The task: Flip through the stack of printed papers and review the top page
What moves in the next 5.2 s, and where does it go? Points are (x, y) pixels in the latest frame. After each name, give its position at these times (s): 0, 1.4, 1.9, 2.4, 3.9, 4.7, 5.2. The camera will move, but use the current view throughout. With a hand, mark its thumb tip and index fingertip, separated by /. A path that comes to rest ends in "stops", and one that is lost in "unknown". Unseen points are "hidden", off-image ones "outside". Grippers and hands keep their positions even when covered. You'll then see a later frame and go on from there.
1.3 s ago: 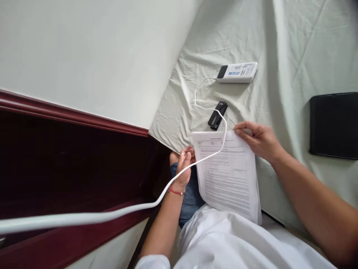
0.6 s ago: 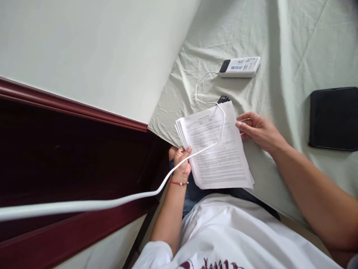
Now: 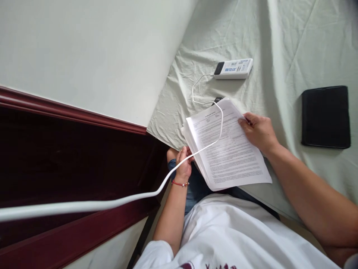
right hand: (240, 121)/(246, 127) (245, 118)/(252, 125) (243, 119)/(250, 126) (244, 116)/(244, 120) (241, 119)/(248, 126) (242, 114)/(245, 120) (245, 113)/(248, 119)

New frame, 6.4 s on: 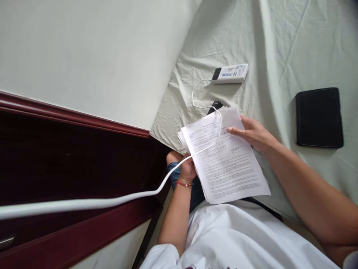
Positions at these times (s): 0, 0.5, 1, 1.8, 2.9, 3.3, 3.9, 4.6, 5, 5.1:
stack of printed papers: (223, 156) (227, 162) (222, 164) (225, 170) (226, 167) (228, 168) (228, 168) (226, 164) (225, 162) (224, 160)
left hand: (194, 149)/(201, 148) (202, 155)/(203, 147) (193, 146)/(191, 136) (193, 137)/(199, 137) (202, 143)/(204, 139) (205, 140)/(204, 141) (210, 141)/(208, 140) (211, 138)/(209, 138) (211, 135)/(208, 138) (211, 134)/(208, 137)
right hand: (226, 128)/(226, 125) (225, 136)/(225, 139) (221, 146)/(221, 147) (229, 128)/(224, 129) (225, 129)/(225, 136) (228, 128)/(231, 135) (236, 123)/(234, 123) (238, 124)/(238, 125) (242, 123)/(240, 125) (242, 122)/(240, 124)

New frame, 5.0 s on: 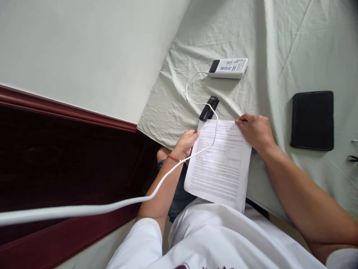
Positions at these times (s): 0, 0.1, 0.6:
left hand: (206, 133)/(202, 136) (206, 131)/(203, 135) (193, 94)/(193, 100)

